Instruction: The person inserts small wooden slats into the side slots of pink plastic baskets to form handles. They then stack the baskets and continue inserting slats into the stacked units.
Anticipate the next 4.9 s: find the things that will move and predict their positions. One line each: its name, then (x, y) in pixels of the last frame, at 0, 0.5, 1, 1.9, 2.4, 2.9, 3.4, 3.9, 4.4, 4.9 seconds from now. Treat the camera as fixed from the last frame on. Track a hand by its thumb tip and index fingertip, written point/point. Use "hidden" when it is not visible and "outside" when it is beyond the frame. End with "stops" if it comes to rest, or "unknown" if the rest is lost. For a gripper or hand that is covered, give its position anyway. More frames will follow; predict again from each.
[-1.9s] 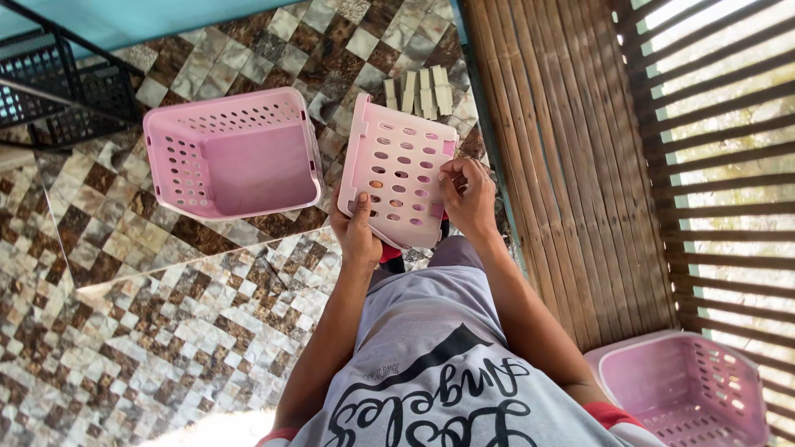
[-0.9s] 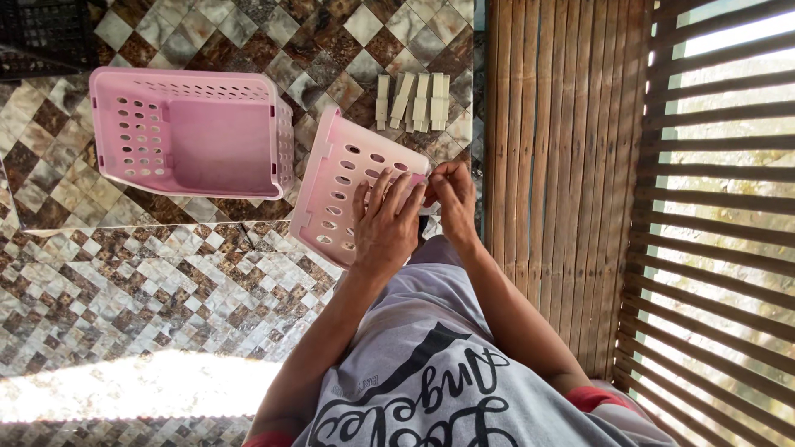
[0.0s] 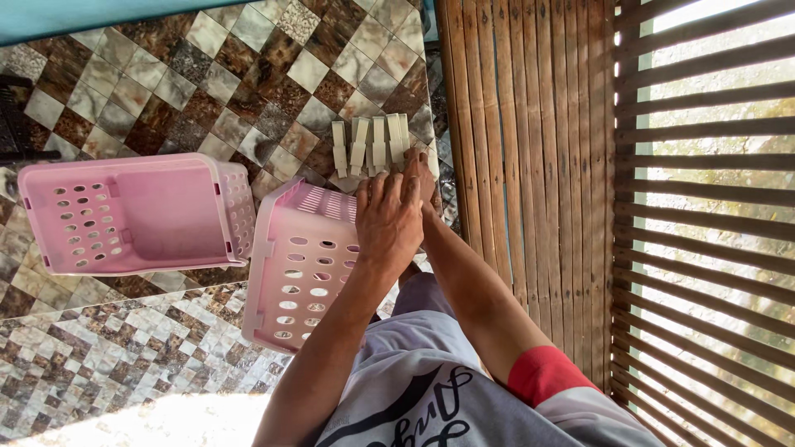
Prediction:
pink perforated plastic basket: (311, 263) (307, 273) (304, 306) (306, 289) (305, 297) (306, 277) stops
small beige slat: (407, 139) (425, 147) (428, 253) (405, 283) (415, 242) (403, 270) (392, 266) (389, 266) (389, 266) (412, 270)
left hand: (416, 202)/(412, 175) (416, 212)/(416, 185) (409, 269)/(412, 242) (392, 283)/(388, 262) (393, 282)/(384, 264) (359, 257)/(363, 230) (361, 255)/(360, 231) (332, 240)/(262, 230) (331, 242)/(273, 224) (356, 255)/(327, 227)
right hand: (390, 167)/(406, 156) (422, 177)/(430, 178) (406, 286)/(412, 280) (407, 300)/(403, 276) (416, 263)/(421, 232) (407, 286)/(402, 259) (399, 278)/(392, 255) (392, 276)/(393, 258) (389, 278)/(390, 259) (406, 185)/(410, 178)

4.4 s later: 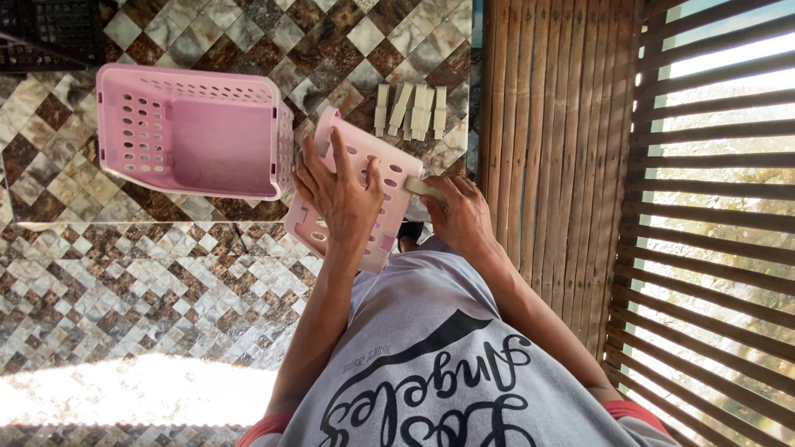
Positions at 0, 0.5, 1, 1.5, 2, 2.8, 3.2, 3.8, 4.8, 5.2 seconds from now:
pink perforated plastic basket: (353, 189) (349, 193) (347, 184) (344, 189) (343, 192) (354, 185) (352, 185) (355, 186) (360, 184) (380, 185)
small beige slat: (425, 189) (447, 196) stops
small beige slat: (426, 112) (426, 112) (426, 112) (426, 114) (506, 111) (420, 253) (418, 244) (413, 239) (408, 229) (437, 219)
left hand: (375, 162)/(333, 127) (397, 174)/(378, 141) (433, 151)/(428, 135) (446, 139)/(438, 120) (433, 149)/(435, 130) (373, 240)/(383, 220) (370, 238)/(381, 220) (373, 238)/(369, 223) (343, 194)/(294, 162) (346, 271)/(339, 228)
right hand: (425, 198)/(428, 180) (442, 140)/(445, 138) (410, 125)/(430, 120) (410, 127)/(427, 126) (498, 138)/(511, 132) (430, 286)/(431, 261) (426, 278)/(426, 251) (410, 269)/(414, 244) (407, 260)/(403, 242) (435, 246)/(432, 231)

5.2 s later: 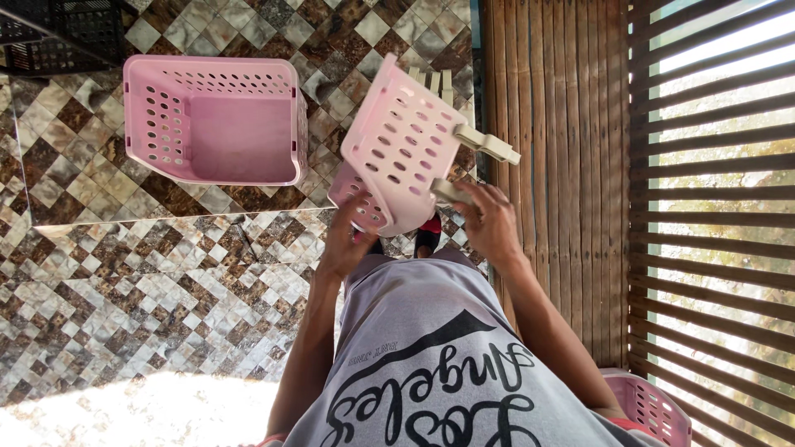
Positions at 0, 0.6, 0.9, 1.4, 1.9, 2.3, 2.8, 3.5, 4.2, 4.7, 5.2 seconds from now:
pink perforated plastic basket: (400, 149) (394, 170) (357, 180) (336, 197) (337, 174) (318, 173) (314, 142) (299, 152) stops
small beige slat: (452, 192) (483, 146) (378, 203) stops
small beige slat: (447, 88) (447, 88) (447, 88) (447, 88) (447, 88) (447, 88) (447, 88) (447, 88) (452, 96) (407, 116) (379, 138)
left hand: (374, 228)/(363, 191) (399, 221)/(394, 201) (386, 211)/(380, 194) (389, 201)/(379, 170) (331, 162)/(323, 144) (262, 149)/(249, 137) (264, 133)/(244, 100) (442, 126)/(440, 111) (447, 127)/(441, 110) (371, 107)/(379, 86) (342, 100)/(343, 68)
right hand: (459, 199)/(455, 184) (494, 152)/(491, 142) (438, 199)/(440, 160) (404, 213)/(375, 165) (402, 189)/(391, 150) (382, 173)/(371, 124) (373, 136)/(371, 109) (450, 121)/(455, 113) (445, 113)/(456, 117) (417, 135)/(421, 113) (385, 156)/(388, 129)

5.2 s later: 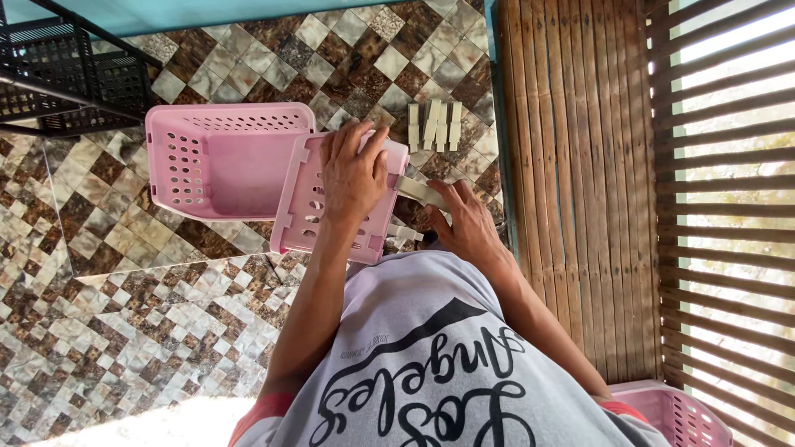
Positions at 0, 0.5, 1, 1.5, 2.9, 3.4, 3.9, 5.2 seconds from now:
pink perforated plastic basket: (338, 196) (338, 194) (338, 196) (337, 200) (336, 205) (336, 205) (336, 205) (352, 188)
small beige slat: (422, 192) (414, 186) (409, 182) (406, 184) (424, 191) stops
small beige slat: (431, 124) (431, 124) (431, 124) (431, 124) (431, 124) (433, 117) (458, 120) (394, 253)
left hand: (383, 156)/(384, 127) (386, 151)/(380, 136) (387, 149)/(382, 136) (387, 145)/(375, 114) (478, 211)/(487, 203) (441, 185)/(436, 164) (459, 223)/(459, 208) (349, 217)/(302, 192)
right hand: (429, 209)/(431, 182) (428, 203)/(417, 172) (423, 195)/(411, 169) (413, 195)/(407, 172) (469, 159)/(466, 155) (422, 131)/(441, 138) (454, 146)/(457, 151) (411, 268)/(406, 242)

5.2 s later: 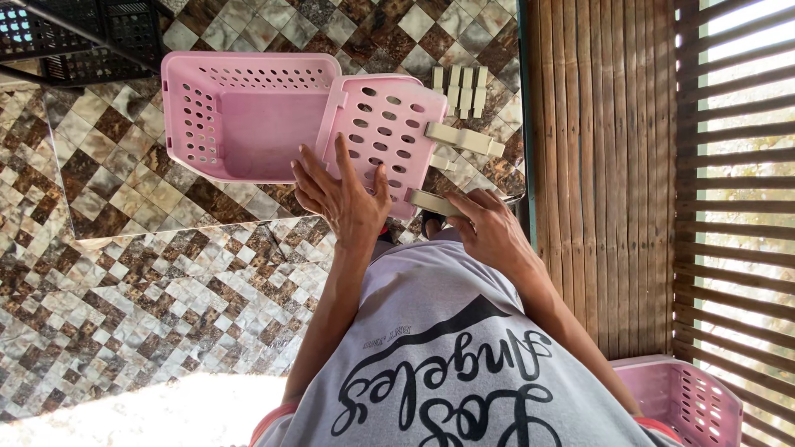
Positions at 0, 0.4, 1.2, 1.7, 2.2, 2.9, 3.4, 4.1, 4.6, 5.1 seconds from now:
pink perforated plastic basket: (383, 143) (384, 144) (385, 154) (432, 189) (501, 133) (402, 39) (240, 39) (255, 69) (287, 66) (292, 71)
small beige slat: (465, 139) (465, 139) (465, 139) (523, 220) hidden hidden hidden hidden hidden hidden
small beige slat: (435, 202) (430, 202) (434, 215) (472, 288) hidden hidden hidden hidden hidden hidden
left hand: (382, 169)/(337, 138) (384, 167)/(340, 137) (344, 166)/(321, 158) (374, 205)/(359, 200) (445, 217)/(430, 203) (311, 132)/(268, 120) (111, 125)/(107, 107) (116, 140)/(105, 109) (194, 160)/(178, 135) (196, 167)/(183, 144)
right hand: (450, 221)/(446, 193) (442, 213)/(437, 195) (432, 227)/(434, 207) (549, 244)/(544, 227) (635, 103)/(609, 99) (438, 137)/(460, 98) (364, 158)/(370, 139) (336, 153)/(361, 120) (348, 145)/(378, 127) (354, 149)/(385, 127)

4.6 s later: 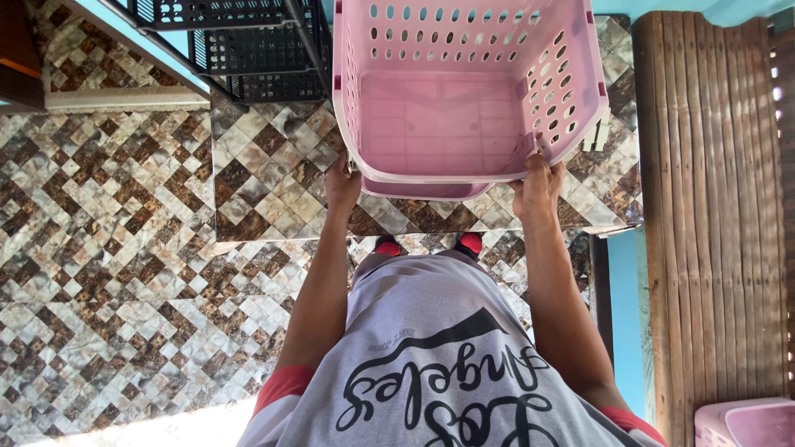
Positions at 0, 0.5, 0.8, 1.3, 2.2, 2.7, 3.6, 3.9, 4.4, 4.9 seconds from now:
pink perforated plastic basket: (457, 93) (460, 97) (452, 93) (449, 94) (434, 97) (419, 82) (412, 79) (393, 88) (384, 100) (378, 100)
left hand: (359, 171)/(347, 148) (359, 177)/(353, 156) (355, 171)/(355, 155) (354, 172)/(356, 160) (500, 187)/(487, 169) (477, 168)/(501, 139) (477, 151)/(497, 143) (512, 157)/(504, 144) (522, 156)/(510, 143) (518, 156)/(502, 150)
right hand: (529, 159)/(549, 146) (533, 164)/(553, 147) (527, 158)/(549, 144) (522, 156)/(537, 137) (520, 156)/(539, 125) (504, 162)/(524, 136) (503, 158)/(531, 123) (529, 176)/(540, 142) (486, 178)/(494, 180) (488, 177)/(494, 178)

